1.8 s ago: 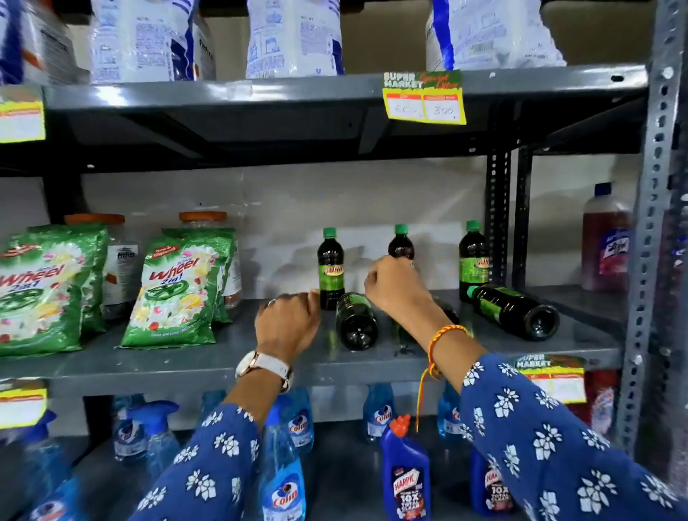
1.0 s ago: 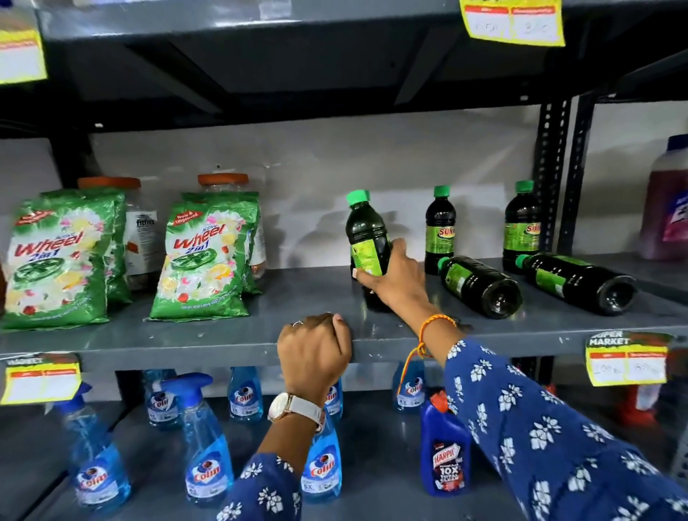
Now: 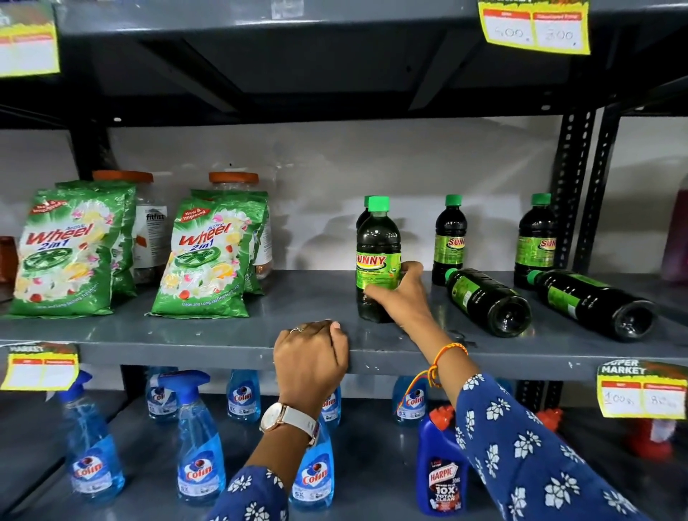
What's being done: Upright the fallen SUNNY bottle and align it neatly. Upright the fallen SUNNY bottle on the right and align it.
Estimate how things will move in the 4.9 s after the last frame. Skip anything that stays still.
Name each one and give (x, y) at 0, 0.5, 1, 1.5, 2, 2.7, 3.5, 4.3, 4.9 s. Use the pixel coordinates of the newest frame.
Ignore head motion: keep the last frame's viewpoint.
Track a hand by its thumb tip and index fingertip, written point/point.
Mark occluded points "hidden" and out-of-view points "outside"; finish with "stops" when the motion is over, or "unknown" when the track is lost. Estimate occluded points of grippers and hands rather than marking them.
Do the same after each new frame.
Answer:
dark SUNNY bottle with green cap: (488, 302) (488, 302) (488, 302) (488, 302) (488, 302) (473, 258) (483, 262) stops
left hand: (332, 324)/(331, 350) (331, 325)/(332, 349) (330, 324)/(329, 350) (328, 327)/(328, 353) (322, 325)/(322, 312) (466, 335)/(459, 344) (462, 336)/(456, 343) (464, 334)/(456, 338) (461, 336)/(457, 344)
right hand: (366, 290)/(396, 269) (358, 292)/(387, 274) (362, 295)/(373, 283) (363, 314)/(378, 297) (404, 275)/(431, 275) (464, 281)/(498, 271) (466, 291)/(493, 272) (466, 290)/(490, 273) (470, 292)/(486, 276)

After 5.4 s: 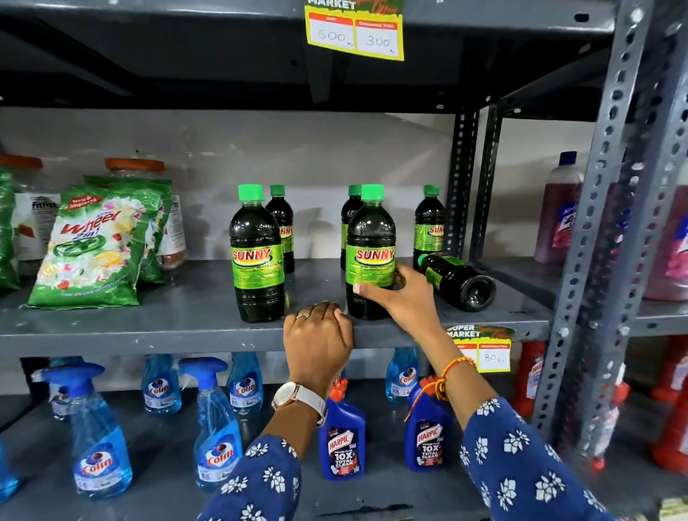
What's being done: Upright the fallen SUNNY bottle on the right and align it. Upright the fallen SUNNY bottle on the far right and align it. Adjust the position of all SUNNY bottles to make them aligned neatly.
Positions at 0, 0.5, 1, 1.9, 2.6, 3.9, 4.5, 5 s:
dark SUNNY bottle with green cap: (456, 281) (456, 281) (447, 275) (451, 238) (452, 245) (465, 253) (466, 253) (477, 255)
left hand: (335, 313)/(335, 326) (333, 311)/(330, 312) (449, 312)/(438, 315) (437, 298)/(428, 308) (437, 310)/(432, 313) (438, 310)/(433, 322) (443, 310)/(438, 327) (345, 267)/(318, 236)
right hand: (356, 288)/(370, 269) (364, 271)/(386, 260) (439, 272)/(456, 257) (442, 261)/(468, 243) (443, 274)/(463, 252) (461, 281)/(472, 262) (463, 281)/(475, 263) (471, 263)/(502, 248)

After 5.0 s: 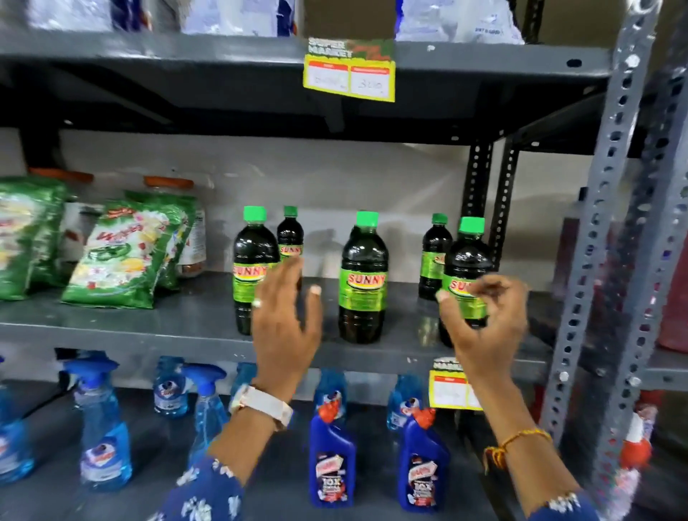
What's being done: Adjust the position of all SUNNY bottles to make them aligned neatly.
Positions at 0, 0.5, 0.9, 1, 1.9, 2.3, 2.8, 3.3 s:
dark SUNNY bottle with green cap: (363, 280) (357, 277) stops
dark SUNNY bottle with green cap: (468, 281) (468, 281) (468, 281) (468, 281) (456, 280) stops
left hand: (315, 285)/(295, 254) (272, 301)/(231, 298) (268, 303)/(225, 301) (268, 305)/(225, 302) (379, 318)/(325, 299) (377, 316)/(327, 297) (375, 316)/(327, 302) (385, 321)/(329, 302)
right hand: (440, 290)/(474, 278) (331, 323)/(354, 292) (328, 322)/(350, 293) (328, 323)/(350, 294) (442, 335)/(447, 307) (437, 333)/(448, 308) (438, 336)/(450, 310) (437, 329)/(447, 306)

